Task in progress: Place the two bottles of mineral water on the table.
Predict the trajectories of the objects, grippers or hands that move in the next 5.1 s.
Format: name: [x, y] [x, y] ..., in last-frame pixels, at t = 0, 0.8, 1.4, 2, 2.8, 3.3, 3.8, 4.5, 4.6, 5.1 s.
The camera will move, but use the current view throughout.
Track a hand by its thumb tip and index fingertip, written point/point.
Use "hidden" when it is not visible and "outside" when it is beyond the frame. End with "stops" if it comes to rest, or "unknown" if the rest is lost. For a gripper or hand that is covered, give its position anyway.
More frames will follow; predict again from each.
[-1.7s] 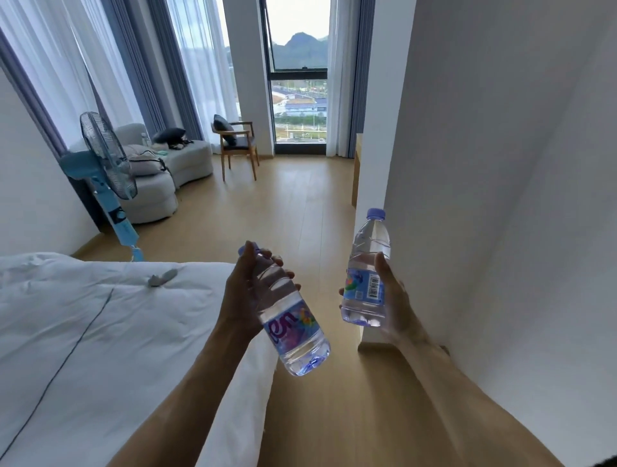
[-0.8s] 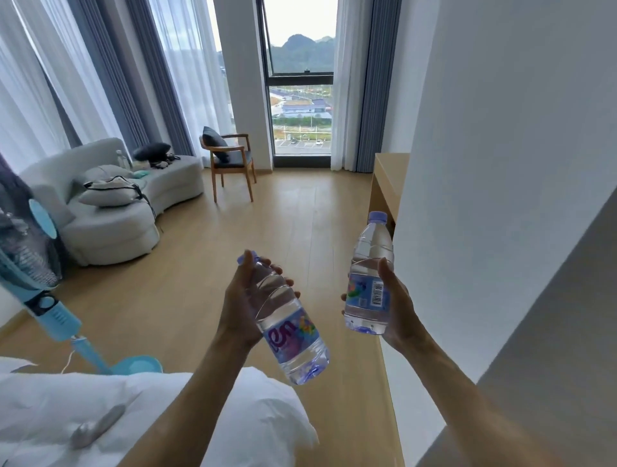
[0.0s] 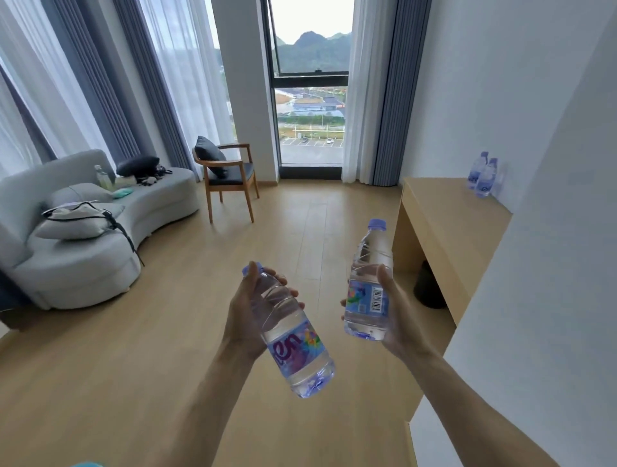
water bottle with colorful label: [290, 333] [312, 185] [355, 150] [390, 134] [461, 143] [493, 165] [498, 173] [494, 158] stops
water bottle with blue barcode label: [369, 282] [358, 181] [388, 144] [420, 136] [492, 156] [513, 183] [511, 191] stops
left hand: [262, 262]/[278, 280] [307, 150]/[311, 161] [351, 124]/[354, 132] [394, 116]/[395, 122] [477, 130]/[475, 141] [504, 162]/[505, 165] [507, 171]/[509, 172] [502, 149]/[508, 149] [499, 146]/[505, 147] [486, 152]/[487, 155]
right hand: [376, 275]/[356, 270] [362, 172]/[356, 180] [389, 135]/[385, 147] [421, 128]/[420, 139] [491, 150]/[497, 158] [505, 180]/[521, 184] [499, 192]/[519, 190] [519, 161]/[527, 168] [521, 157]/[528, 164] [512, 145]/[515, 148]

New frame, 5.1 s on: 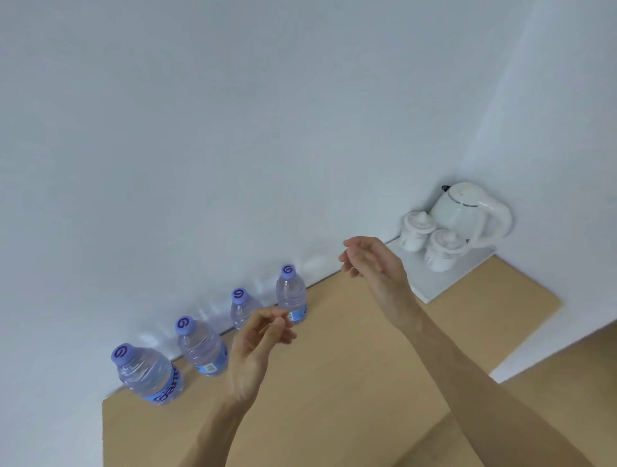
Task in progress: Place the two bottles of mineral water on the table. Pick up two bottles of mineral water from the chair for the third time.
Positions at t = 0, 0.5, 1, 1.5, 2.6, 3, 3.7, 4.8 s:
left hand: [282, 323]/[289, 318] outside outside outside outside outside outside outside
right hand: [349, 251]/[345, 249] outside outside outside outside outside outside outside

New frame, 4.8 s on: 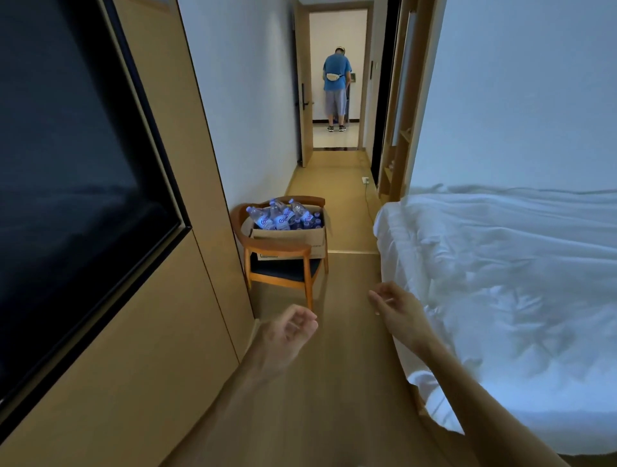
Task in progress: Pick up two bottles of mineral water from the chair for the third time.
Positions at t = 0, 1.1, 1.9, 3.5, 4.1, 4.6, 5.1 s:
Ganten water bottle with red lettering: [303, 215] [303, 215] [303, 215] [268, 217] [257, 219] [252, 210] [244, 189]
Ganten water bottle with red lettering: [280, 218] [280, 218] [280, 218] [280, 218] [277, 217] [277, 192] [277, 177]
left hand: [316, 321]/[315, 319] [288, 190]/[289, 190] [283, 175]/[285, 182] [256, 180]/[258, 191] [245, 183]/[254, 193] [242, 178]/[253, 182] [241, 158]/[252, 164]
right hand: [368, 293]/[370, 296] [311, 186]/[312, 187] [296, 190]/[299, 191] [268, 174]/[267, 179] [268, 200]/[271, 202] [269, 172]/[268, 179] [263, 158]/[265, 166]

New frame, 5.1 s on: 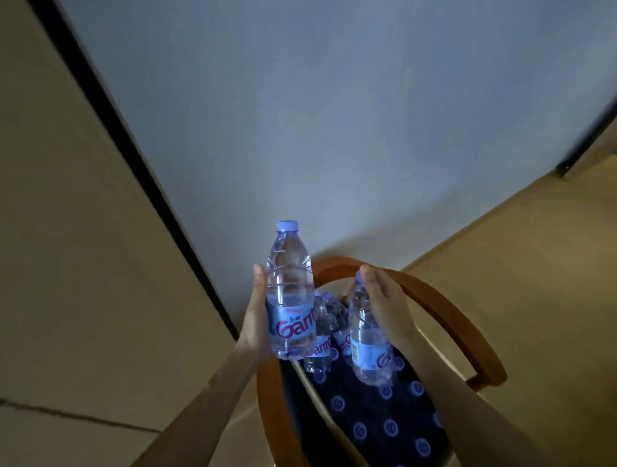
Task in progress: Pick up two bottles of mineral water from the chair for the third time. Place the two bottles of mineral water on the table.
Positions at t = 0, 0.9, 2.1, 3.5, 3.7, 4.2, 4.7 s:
Ganten water bottle with red lettering: [290, 292] outside hidden hidden hidden hidden hidden
Ganten water bottle with red lettering: [369, 333] outside hidden hidden hidden hidden hidden
right hand: [363, 267]/[356, 287] outside unknown

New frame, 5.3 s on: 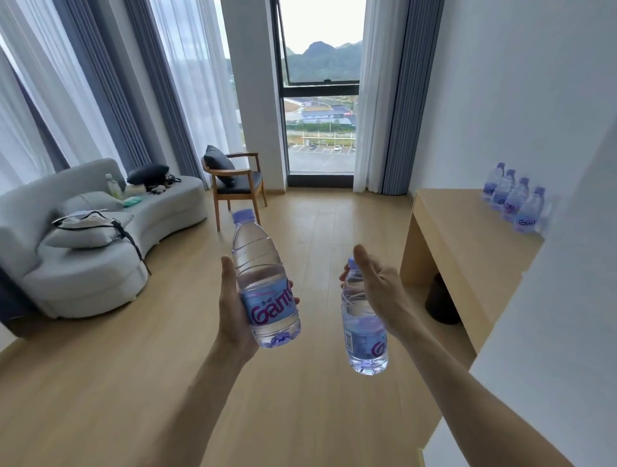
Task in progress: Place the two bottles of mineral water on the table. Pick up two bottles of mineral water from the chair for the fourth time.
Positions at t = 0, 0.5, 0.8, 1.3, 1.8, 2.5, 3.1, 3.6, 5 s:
Ganten water bottle with red lettering: [264, 281] [313, 190] [354, 167] [419, 144] [489, 148] [548, 181] [549, 204] [547, 209] [544, 174]
Ganten water bottle with red lettering: [364, 320] [365, 223] [393, 200] [448, 178] [508, 188] [562, 222] [565, 232] stops
left hand: [234, 258]/[284, 268] [300, 175]/[323, 190] [345, 155]/[362, 171] [411, 136]/[428, 146] [488, 139]/[500, 155] [552, 185]/[556, 198] [544, 218]/[558, 210] [544, 223]/[554, 216] [543, 188]/[542, 188]
right hand: [357, 250]/[343, 269] [364, 178]/[357, 192] [399, 161]/[392, 174] [457, 144]/[450, 159] [527, 152]/[517, 168] [591, 189]/[584, 199] [581, 205]/[583, 211] [576, 205]/[575, 210] [581, 183]/[579, 182]

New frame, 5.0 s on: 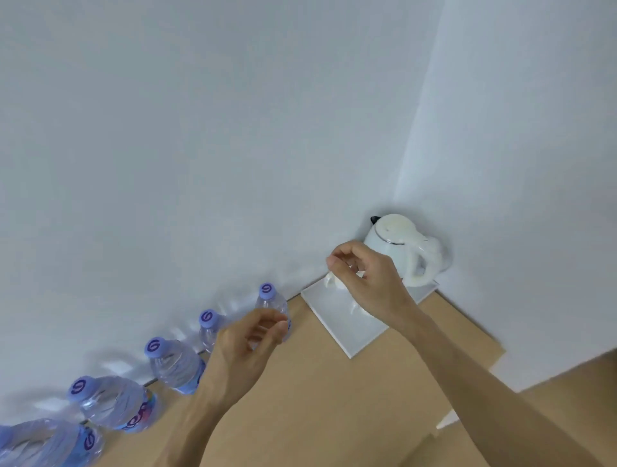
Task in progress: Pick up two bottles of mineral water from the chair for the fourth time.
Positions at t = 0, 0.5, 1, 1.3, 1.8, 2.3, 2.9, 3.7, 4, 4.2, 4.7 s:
left hand: [281, 326]/[286, 327] [559, 354]/[569, 356] outside outside outside outside outside outside outside outside outside
right hand: [330, 260]/[330, 263] outside outside outside outside outside outside outside outside outside outside

